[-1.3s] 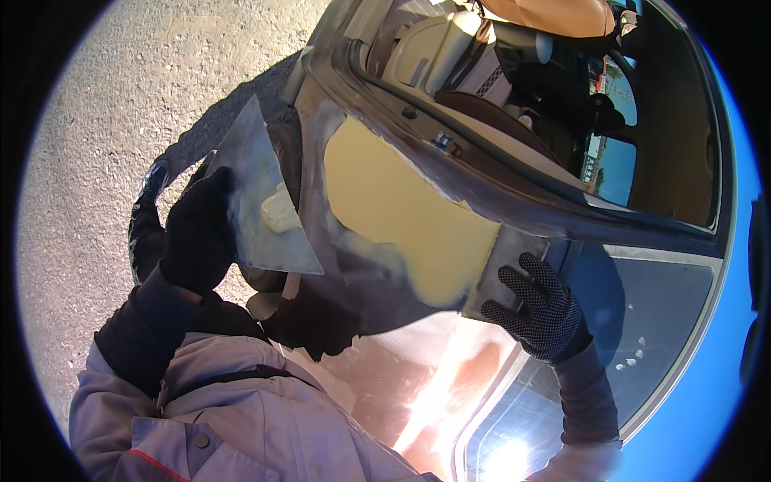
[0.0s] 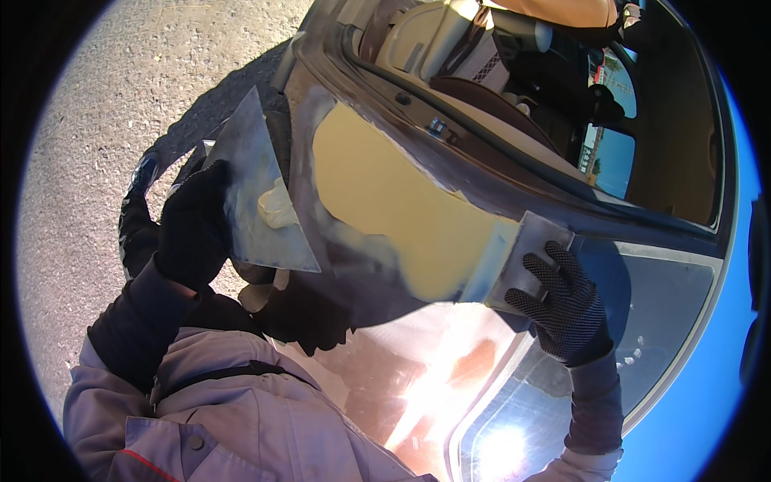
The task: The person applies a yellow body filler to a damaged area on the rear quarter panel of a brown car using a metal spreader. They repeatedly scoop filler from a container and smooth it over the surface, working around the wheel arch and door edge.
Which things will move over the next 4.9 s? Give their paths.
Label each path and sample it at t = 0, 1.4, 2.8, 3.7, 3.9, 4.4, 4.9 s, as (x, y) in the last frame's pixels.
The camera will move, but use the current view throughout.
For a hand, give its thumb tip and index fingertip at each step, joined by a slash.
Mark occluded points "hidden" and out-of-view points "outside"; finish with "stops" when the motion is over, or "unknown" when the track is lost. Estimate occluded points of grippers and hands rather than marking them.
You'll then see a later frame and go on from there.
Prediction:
wide metal putty blade with a blob of filler: (259, 195) (250, 199) (261, 191) (249, 191) (251, 191) (266, 193) (435, 234)
metal filler spreader: (530, 265) (515, 272) (535, 264) (521, 253) (525, 254) (530, 305) (550, 330)
left hand: (210, 194)/(226, 170) (198, 200)/(216, 177) (214, 193)/(225, 165) (198, 198)/(210, 166) (196, 188)/(214, 168) (230, 201)/(236, 169) (374, 189)/(398, 165)
right hand: (531, 302)/(514, 296) (504, 314)/(492, 307) (537, 303)/(522, 288) (525, 292)/(502, 279) (523, 295)/(506, 280) (530, 338)/(514, 326) (520, 356)/(539, 345)

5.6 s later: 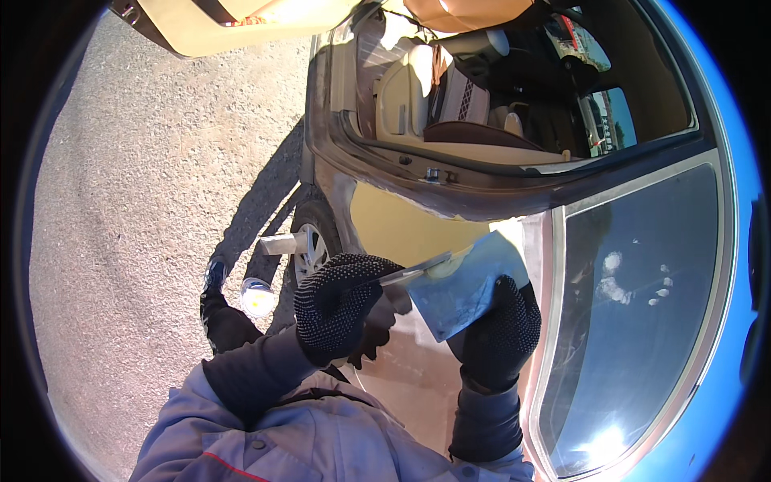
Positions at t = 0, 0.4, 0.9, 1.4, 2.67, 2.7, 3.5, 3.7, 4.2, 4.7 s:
wide metal putty blade with a blob of filler: (407, 272) (334, 234) (302, 226) (304, 229) (311, 229) (311, 229) (318, 231) stops
metal filler spreader: (467, 284) (574, 292) (532, 272) (525, 253) (522, 252) (522, 252) (527, 263) (521, 254) (537, 262) (521, 259)
left hand: (376, 286)/(387, 269) (302, 257)/(298, 239) (281, 257)/(274, 231) (282, 261)/(275, 236) (287, 259)/(286, 235) (286, 258)/(285, 235) (292, 260)/(294, 237) stops
right hand: (485, 292)/(497, 276) (584, 301)/(580, 286) (539, 287)/(533, 256) (530, 267)/(516, 266) (527, 267)/(509, 267) (527, 267)/(509, 267) (533, 269)/(512, 268) (528, 269)/(510, 267) (542, 276)/(526, 271) (528, 275)/(513, 274)

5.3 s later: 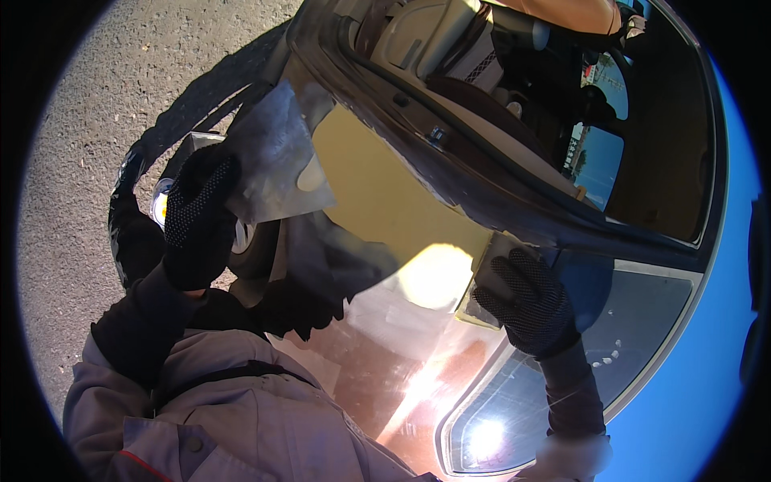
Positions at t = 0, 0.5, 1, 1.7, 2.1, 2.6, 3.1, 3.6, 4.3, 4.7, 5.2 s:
wide metal putty blade with a blob of filler: (275, 161) (276, 162) (275, 161) (276, 160) (283, 156) (282, 155) (417, 262) (381, 247) (369, 273) (427, 295) (421, 164)
metal filler spreader: (499, 281) (497, 280) (502, 281) (508, 278) (516, 283) (520, 294) (544, 357) (438, 362) (468, 388) (388, 422) (370, 361)
left hand: (226, 197)/(238, 163) (226, 196)/(240, 163) (225, 197)/(236, 164) (228, 194)/(240, 162) (229, 192)/(245, 158) (226, 193)/(238, 156) (350, 261)/(374, 229) (336, 225)/(346, 211) (337, 240)/(349, 217) (436, 242)/(436, 236) (446, 97)/(463, 125)
right hand: (502, 299)/(485, 290) (500, 294)/(487, 281) (502, 300)/(492, 285) (505, 295)/(508, 270) (516, 302)/(505, 290) (520, 316)/(510, 296) (505, 365)/(512, 344) (441, 376)/(443, 361) (456, 406)/(469, 395) (377, 441)/(385, 422) (353, 384)/(387, 363)

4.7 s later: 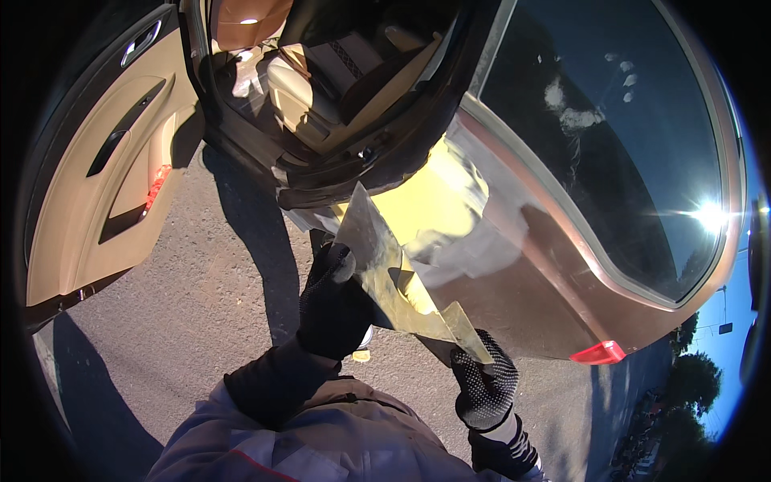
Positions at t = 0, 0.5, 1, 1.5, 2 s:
wide metal putty blade with a blob of filler: (382, 271) (317, 250) (261, 150) (290, 147) (325, 132)
metal filler spreader: (460, 336) (423, 312) (481, 200) (469, 209) (369, 210)
left hand: (348, 261)/(353, 254) (287, 240)/(309, 217) (243, 131)/(269, 126) (269, 124)/(295, 122) (307, 108)/(332, 105)
right hand: (460, 353)/(460, 338) (432, 329)/(431, 305) (471, 207)/(482, 183) (463, 226)/(475, 202) (367, 229)/(372, 212)

